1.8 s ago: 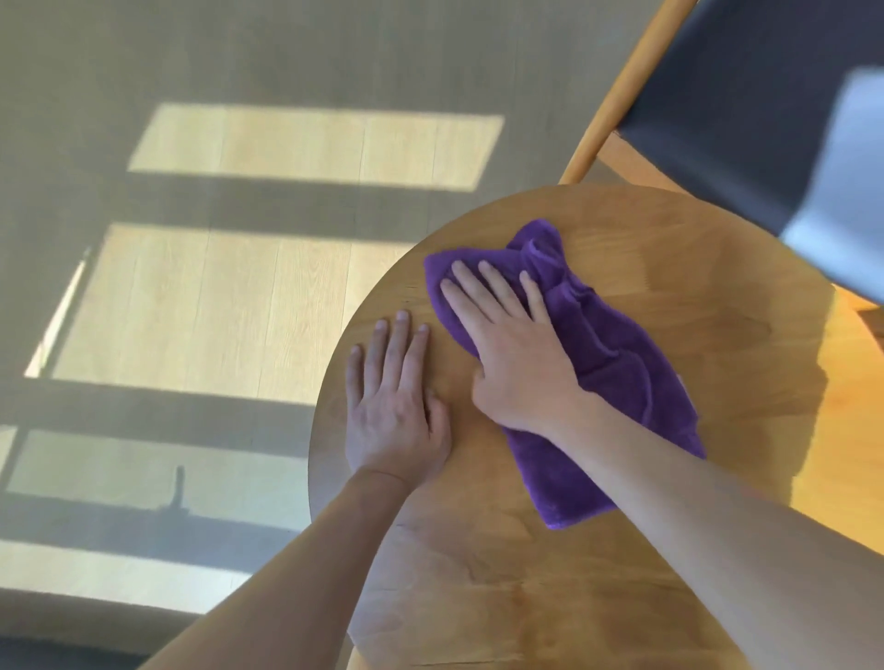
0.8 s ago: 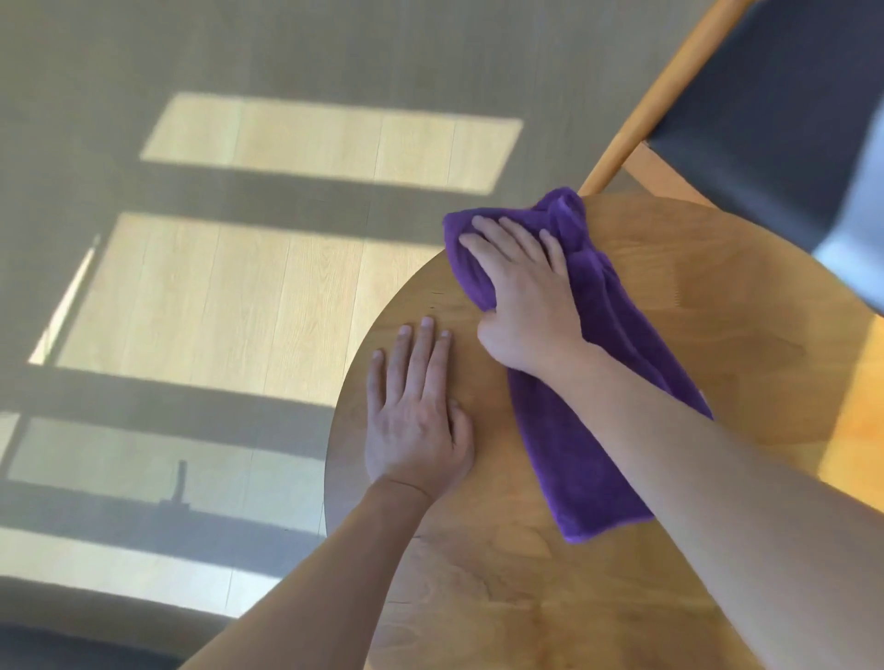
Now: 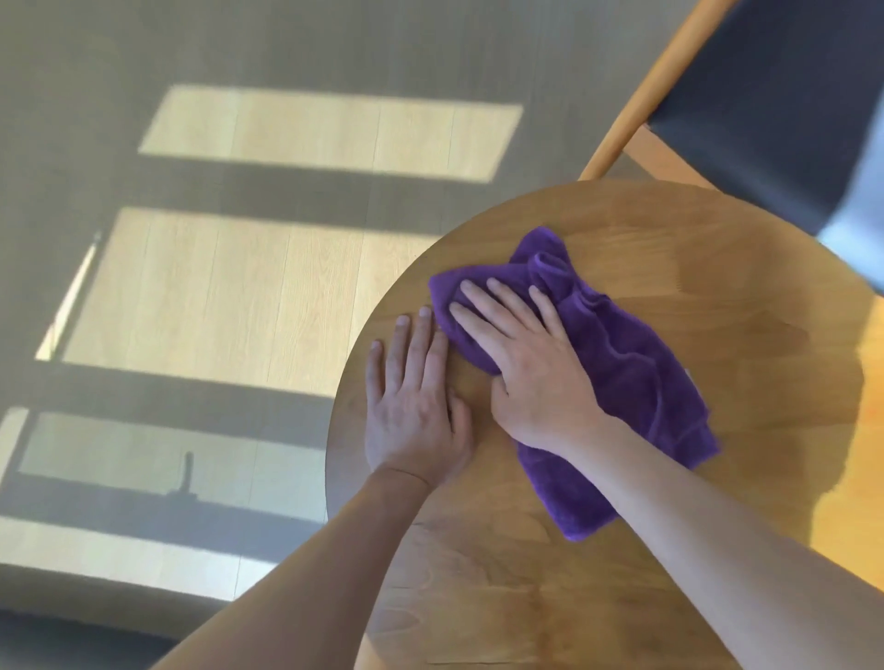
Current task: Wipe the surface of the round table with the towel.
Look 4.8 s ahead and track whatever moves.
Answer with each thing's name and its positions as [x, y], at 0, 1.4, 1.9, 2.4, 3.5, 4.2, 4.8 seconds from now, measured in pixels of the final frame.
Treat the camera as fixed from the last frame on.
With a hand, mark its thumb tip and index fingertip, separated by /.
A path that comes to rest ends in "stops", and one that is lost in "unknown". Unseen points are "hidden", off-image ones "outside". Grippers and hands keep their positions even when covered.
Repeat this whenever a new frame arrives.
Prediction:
purple towel: [583, 384] [615, 434] [595, 403] [537, 370] [499, 388] [474, 484] [427, 491]
left hand: [445, 393]/[436, 325] [444, 390]/[437, 325] [419, 413]/[429, 353] [374, 414]/[372, 340] [357, 398]/[359, 348] [418, 255]/[482, 237] [444, 278]/[496, 257]
right hand: [507, 370]/[460, 308] [538, 436]/[482, 373] [497, 388]/[472, 322] [451, 300]/[462, 241] [433, 315]/[450, 262] [385, 438]/[398, 372] [346, 427]/[371, 362]

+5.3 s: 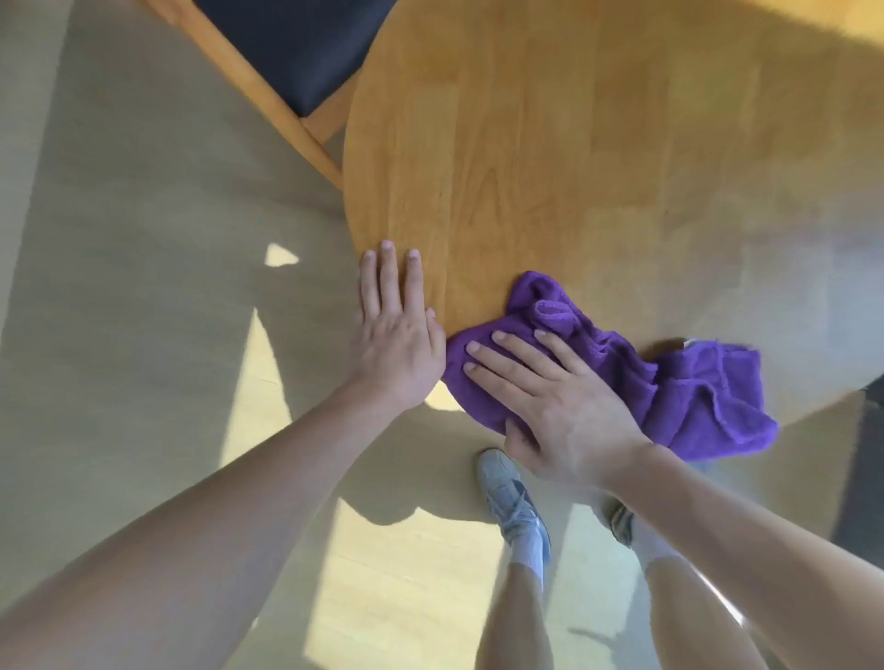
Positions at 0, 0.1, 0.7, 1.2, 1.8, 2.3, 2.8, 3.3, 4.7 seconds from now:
purple towel: [612, 384] [649, 369] [704, 332] [691, 340] [746, 361] [707, 347] [729, 340] [674, 366] [758, 384]
left hand: [425, 311]/[405, 256] [431, 309]/[412, 252] [517, 288]/[528, 219] [507, 289]/[517, 221] [506, 289]/[509, 229] [506, 294]/[511, 237] [506, 292]/[513, 242] [507, 293]/[519, 220] [649, 297]/[688, 220]
right hand: [514, 419]/[476, 361] [548, 384]/[524, 318] [627, 300]/[636, 226] [630, 324]/[623, 254] [676, 343]/[698, 262] [638, 351]/[638, 274] [658, 338]/[659, 260] [618, 403]/[585, 333] [744, 307]/[821, 257]

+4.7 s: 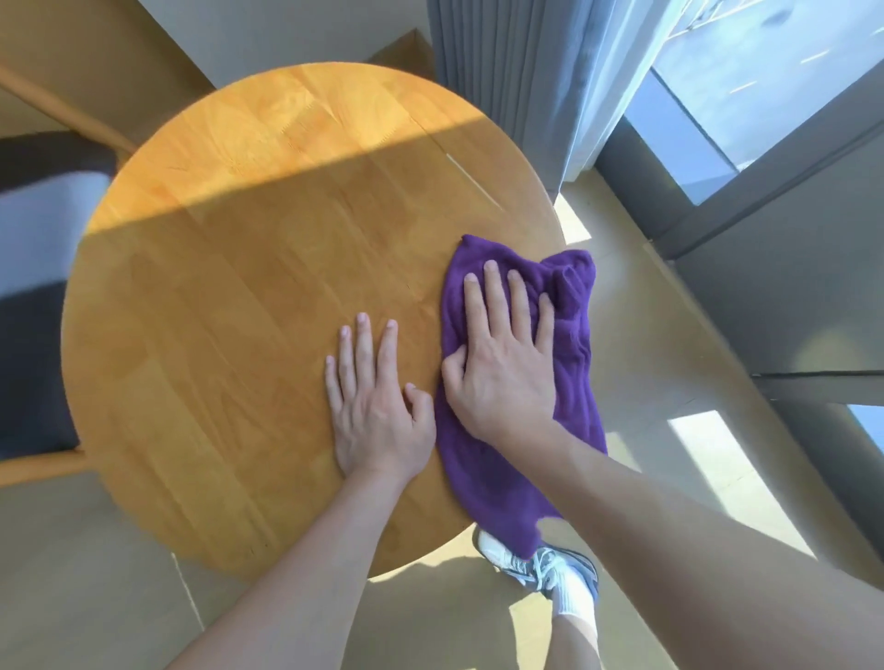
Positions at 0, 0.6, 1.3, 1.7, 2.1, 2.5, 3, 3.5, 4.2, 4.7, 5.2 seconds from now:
purple towel: [519, 387] [533, 357] [512, 295] [524, 330] [506, 283] [516, 284] [479, 217] [463, 211] [443, 198] [471, 217] [489, 226]
left hand: [405, 389]/[382, 322] [406, 389]/[382, 324] [408, 391]/[383, 322] [410, 391]/[384, 322] [411, 390]/[384, 323] [375, 275]/[345, 212] stops
right hand: [464, 347]/[476, 279] [478, 315]/[477, 249] [465, 299]/[431, 241] [470, 267]/[478, 200] [456, 277]/[418, 218] [457, 242]/[455, 170] [414, 201]/[389, 139] [407, 196]/[386, 139] [374, 186]/[352, 136] [428, 178]/[431, 115] [443, 208]/[418, 149]

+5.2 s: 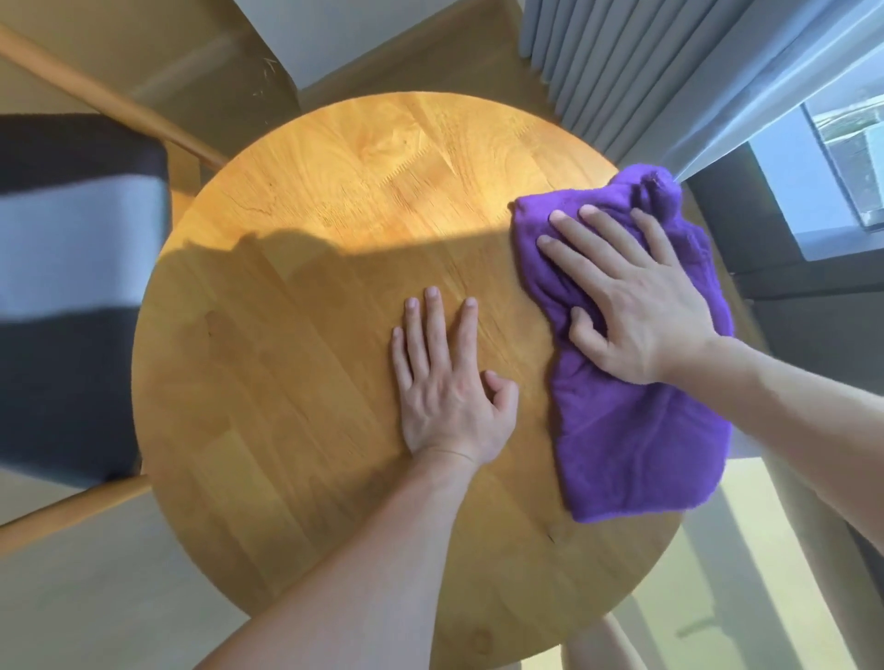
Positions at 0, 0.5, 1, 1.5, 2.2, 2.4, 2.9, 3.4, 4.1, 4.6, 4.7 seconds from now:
purple towel: [631, 345] [627, 381] [628, 397] [620, 416] [629, 371] [612, 406] [624, 403] [616, 423] [604, 451] [600, 499] [586, 512]
right hand: [573, 307]/[553, 232] [566, 354]/[541, 284] [578, 362]/[560, 293] [561, 382]/[538, 309] [579, 308]/[574, 240] [564, 342]/[588, 275] [593, 335]/[631, 270] [583, 363]/[620, 296] [593, 391]/[636, 325] [586, 436]/[632, 375] [566, 456]/[596, 388]

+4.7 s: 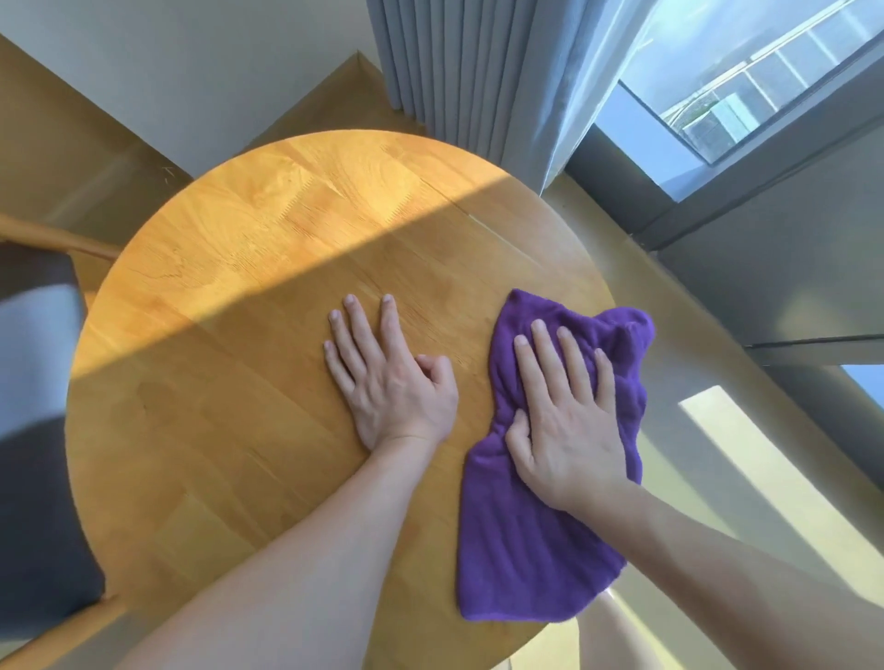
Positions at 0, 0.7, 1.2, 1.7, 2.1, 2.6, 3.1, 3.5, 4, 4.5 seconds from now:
purple towel: [552, 456] [553, 449] [553, 457] [539, 467] [553, 456] [519, 458] [523, 452] [531, 436] [522, 506] [522, 495]
left hand: [417, 363]/[375, 301] [423, 363]/[380, 294] [433, 406]/[406, 321] [420, 402]/[408, 320] stops
right hand: [520, 412]/[524, 341] [518, 400]/[524, 331] [515, 403]/[522, 335] [502, 418]/[509, 347] [509, 405]/[509, 330] [497, 410]/[506, 336] [506, 394]/[549, 335] [517, 363]/[550, 306] [501, 455]/[522, 386] [496, 446]/[523, 378]

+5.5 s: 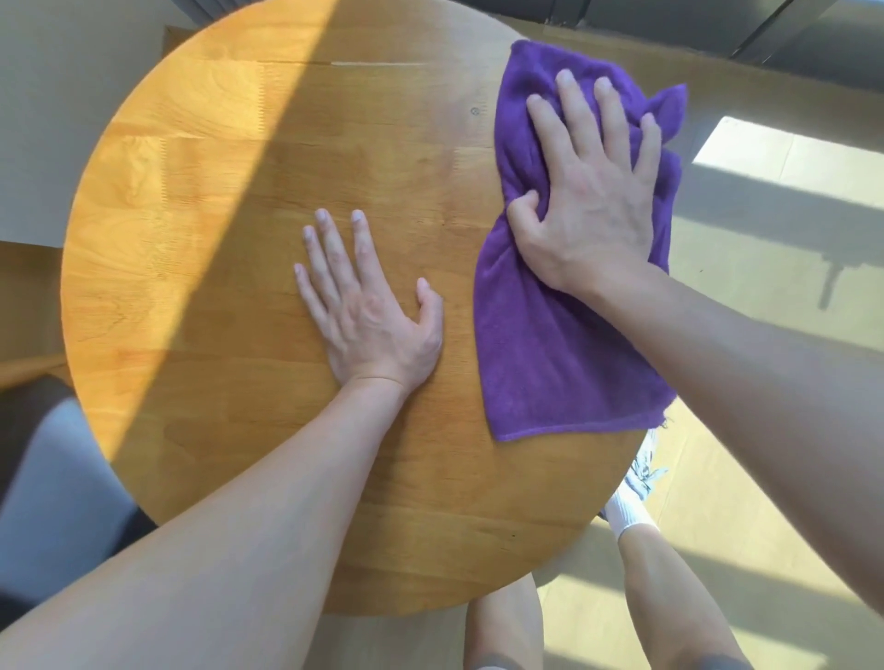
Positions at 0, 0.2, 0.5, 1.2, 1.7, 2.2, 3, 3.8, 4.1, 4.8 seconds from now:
purple towel: [577, 251] [573, 306] [575, 283] [562, 261] [594, 319] [596, 332] [569, 334] [586, 403] [585, 398] [582, 381]
left hand: [418, 282]/[346, 214] [426, 279]/[348, 216] [417, 279]/[345, 215] [424, 283]/[364, 215] [419, 279]/[409, 215] [424, 288]/[409, 218] [425, 290]/[408, 218] [450, 309]/[410, 219] [452, 363]/[462, 278] [454, 368]/[444, 284]
right hand: [529, 194]/[542, 102] [524, 277]/[535, 186] [519, 240]/[513, 153] [515, 209]/[516, 120] [562, 276]/[548, 188] [567, 288]/[558, 198] [536, 298]/[567, 205] [562, 377]/[539, 296] [559, 348]/[580, 261] [553, 333]/[569, 248]

